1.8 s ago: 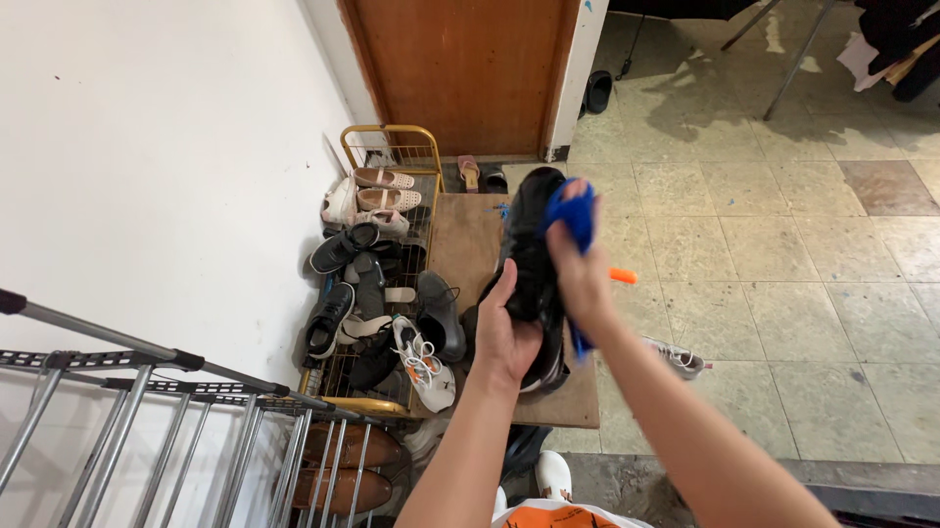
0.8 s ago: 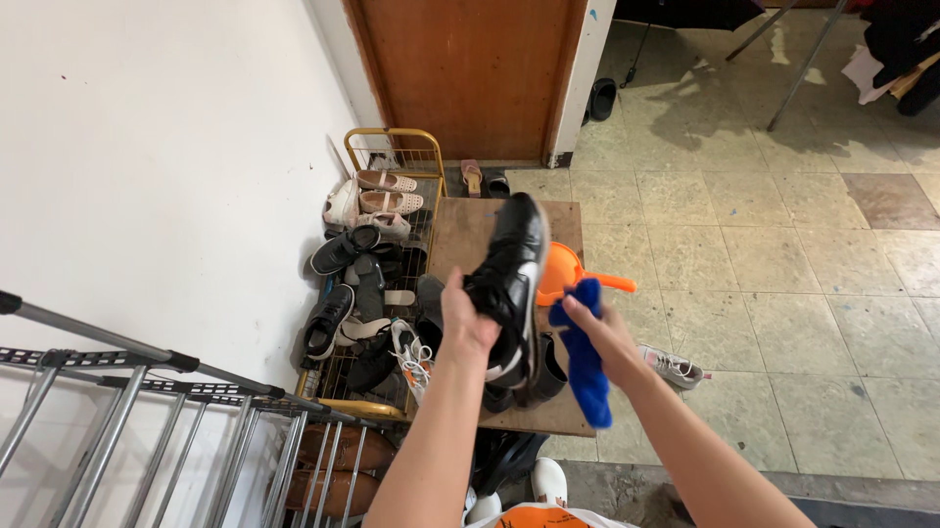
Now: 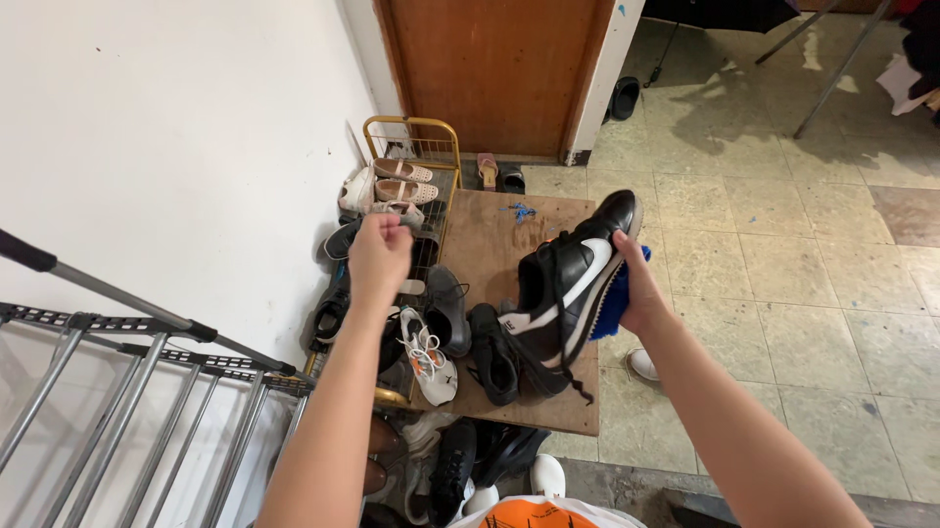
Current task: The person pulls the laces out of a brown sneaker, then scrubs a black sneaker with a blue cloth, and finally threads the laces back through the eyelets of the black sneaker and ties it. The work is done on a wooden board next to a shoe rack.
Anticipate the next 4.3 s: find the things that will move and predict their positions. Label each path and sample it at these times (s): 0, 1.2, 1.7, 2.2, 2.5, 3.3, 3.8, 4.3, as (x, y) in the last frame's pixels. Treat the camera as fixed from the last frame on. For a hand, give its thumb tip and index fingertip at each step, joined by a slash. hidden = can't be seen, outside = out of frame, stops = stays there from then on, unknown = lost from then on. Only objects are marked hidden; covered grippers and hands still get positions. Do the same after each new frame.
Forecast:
black sneaker with white swoosh: (573, 282) (525, 287) (521, 316) (530, 303) (536, 305) (548, 310) (526, 317) (511, 318)
blue cloth: (617, 293) (631, 278) (515, 267) (525, 267) (563, 242) (550, 258) (531, 268) (535, 385)
left hand: (406, 221)/(397, 217) (529, 284)/(507, 307) (507, 277)/(499, 310) (508, 269)/(505, 298) (522, 270)/(515, 303) (526, 273)/(564, 288) (504, 273)/(542, 305) (450, 276)/(492, 275)
right hand: (619, 234)/(588, 245) (632, 225)/(642, 235) (521, 284)/(523, 275) (532, 295)/(541, 281) (559, 255)/(572, 245) (557, 279)/(563, 261) (537, 278)/(539, 263) (546, 411)/(528, 383)

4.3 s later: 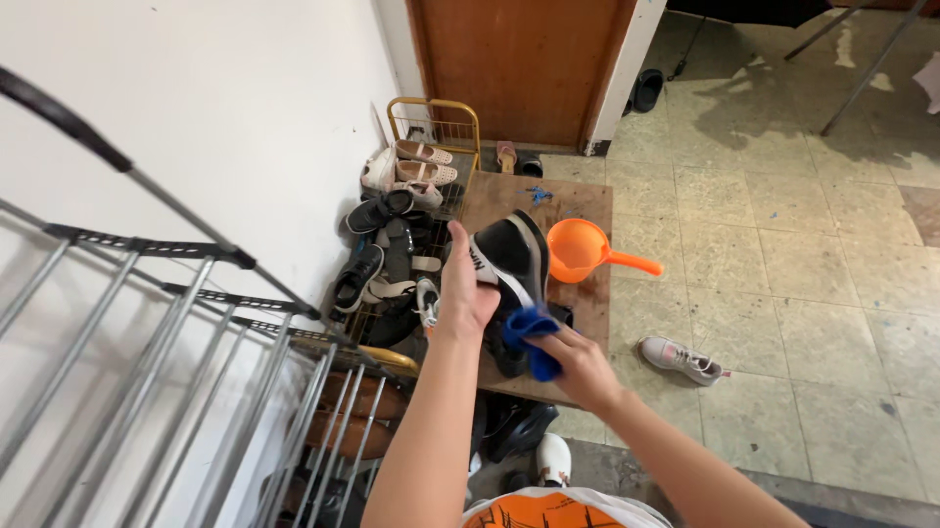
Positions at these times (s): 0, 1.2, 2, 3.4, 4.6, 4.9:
black sneaker with white swoosh: (513, 271) (512, 359) (461, 343) (475, 340) (490, 324) (496, 333)
blue cloth: (533, 337) (528, 344) (501, 356) (540, 364) (507, 326) (549, 367)
left hand: (455, 228)/(496, 229) (490, 303)/(517, 299) (474, 333)/(476, 350) (503, 335)/(495, 342) (463, 281)/(487, 285) (443, 286)/(477, 288)
right hand: (543, 363)/(526, 335) (494, 357)/(499, 326) (503, 364)/(508, 345) (537, 357)/(542, 341) (506, 373)/(500, 346) (539, 373)/(559, 354)

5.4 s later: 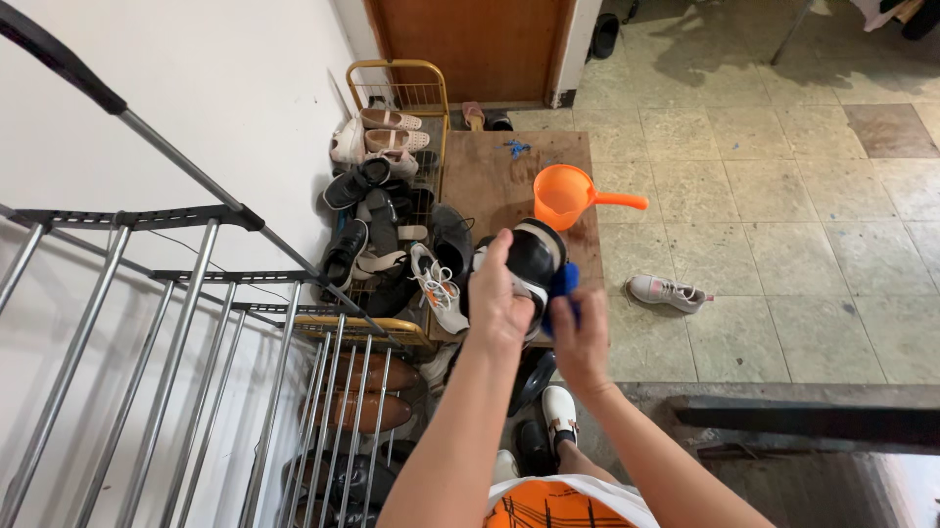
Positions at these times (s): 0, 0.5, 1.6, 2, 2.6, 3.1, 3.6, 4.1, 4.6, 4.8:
black sneaker with white swoosh: (530, 274) (507, 267) (538, 240) (518, 251) (536, 257) (535, 249) (540, 242) (499, 228) (514, 218) (523, 218)
blue cloth: (566, 289) (565, 214) (618, 215) (588, 225) (577, 229) (593, 220) (599, 343) (557, 266) (564, 271) (574, 278)
left hand: (504, 235)/(515, 240) (528, 221)/(529, 223) (531, 189)/(532, 213) (568, 218)/(576, 230) (518, 211)/(533, 216) (498, 198)/(521, 193) (523, 185)/(543, 194) (538, 219)/(517, 216) (541, 225)/(528, 242) (548, 231)/(543, 254)
right hand: (558, 293)/(568, 289) (556, 195)/(574, 202) (629, 200)/(628, 193) (579, 211)/(590, 205) (569, 241)/(585, 225) (585, 224)/(602, 210) (580, 313)/(585, 306) (553, 265)/(573, 239) (560, 247)/(570, 244) (566, 252)/(576, 249)

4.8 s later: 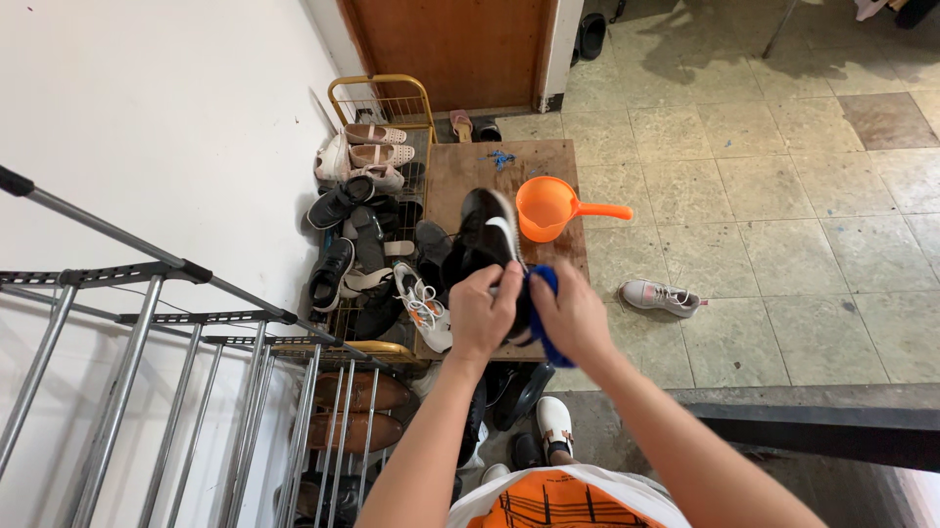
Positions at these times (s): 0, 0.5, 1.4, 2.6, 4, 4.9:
black sneaker with white swoosh: (489, 252) (498, 275) (469, 262) (468, 253) (456, 250) (466, 265)
blue cloth: (546, 308) (543, 334) (532, 311) (536, 290) (587, 416) (558, 264)
left hand: (513, 267)/(511, 288) (483, 263)/(484, 286) (533, 341)/(490, 330) (435, 295)/(455, 289) (422, 270)/(396, 294) (428, 270)/(429, 275)
right hand: (537, 282)/(548, 277) (524, 298)/(534, 301) (516, 273)/(525, 274) (532, 300)/(549, 271) (553, 380)/(541, 361) (585, 287)/(558, 271)

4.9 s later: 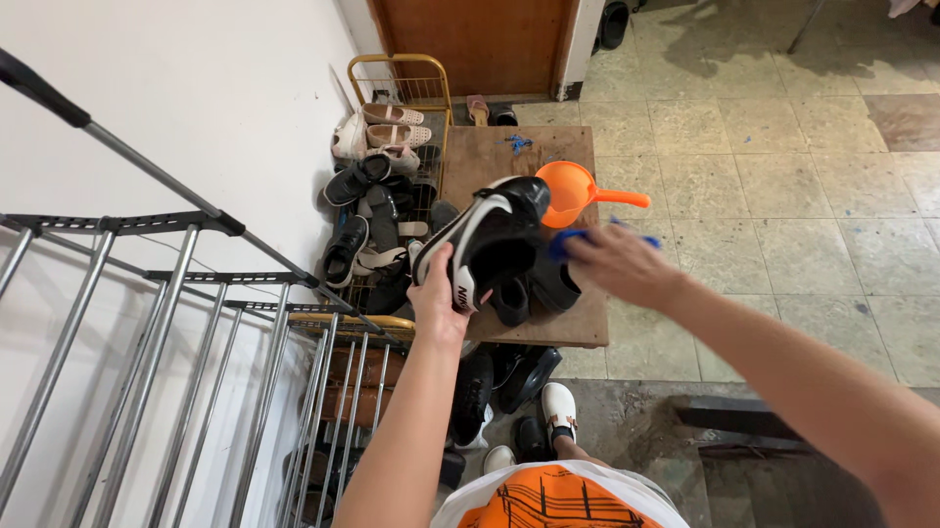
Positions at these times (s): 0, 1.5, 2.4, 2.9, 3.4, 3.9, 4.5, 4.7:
black sneaker with white swoosh: (485, 239) (519, 199) (535, 244) (538, 239) (545, 228) (520, 235) (489, 243) (484, 251)
blue cloth: (576, 243) (554, 242) (598, 190) (641, 222) (581, 193) (555, 196) (519, 225) (554, 213)
left hand: (448, 241)/(447, 248) (485, 224)/(459, 224) (509, 236)/(481, 234) (492, 226)/(469, 226) (525, 204)/(498, 206) (507, 208)/(481, 209) (480, 218)/(458, 217) (465, 224)/(445, 219)
right hand: (601, 267)/(575, 250) (575, 224)/(557, 213) (585, 203)/(588, 190) (645, 214)/(652, 198) (566, 201)/(571, 191) (551, 210)/(551, 202) (506, 231)/(520, 216) (540, 215)/(555, 198)

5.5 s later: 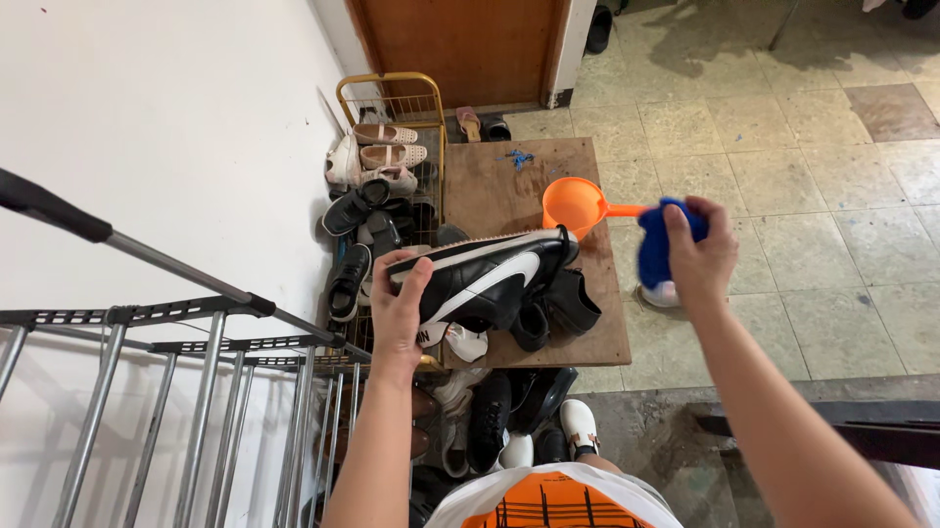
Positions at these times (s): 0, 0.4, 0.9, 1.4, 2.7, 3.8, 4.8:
black sneaker with white swoosh: (485, 282) (502, 280) (529, 250) (542, 241) (544, 221) (555, 242) (554, 261)
blue cloth: (664, 242) (582, 245) (619, 204) (628, 213) (596, 250) (613, 269) (586, 213)
left hand: (424, 260)/(410, 253) (456, 260)/(442, 254) (469, 238)/(454, 232) (491, 220)/(475, 214) (550, 169)/(519, 181) (566, 121)/(508, 125) (557, 177)/(548, 222)
right hand: (671, 214)/(688, 210) (564, 233)/(571, 229) (614, 202)/(622, 199) (624, 204)/(628, 199) (578, 187)/(581, 190) (579, 253)/(567, 191) (590, 196)/(587, 180)

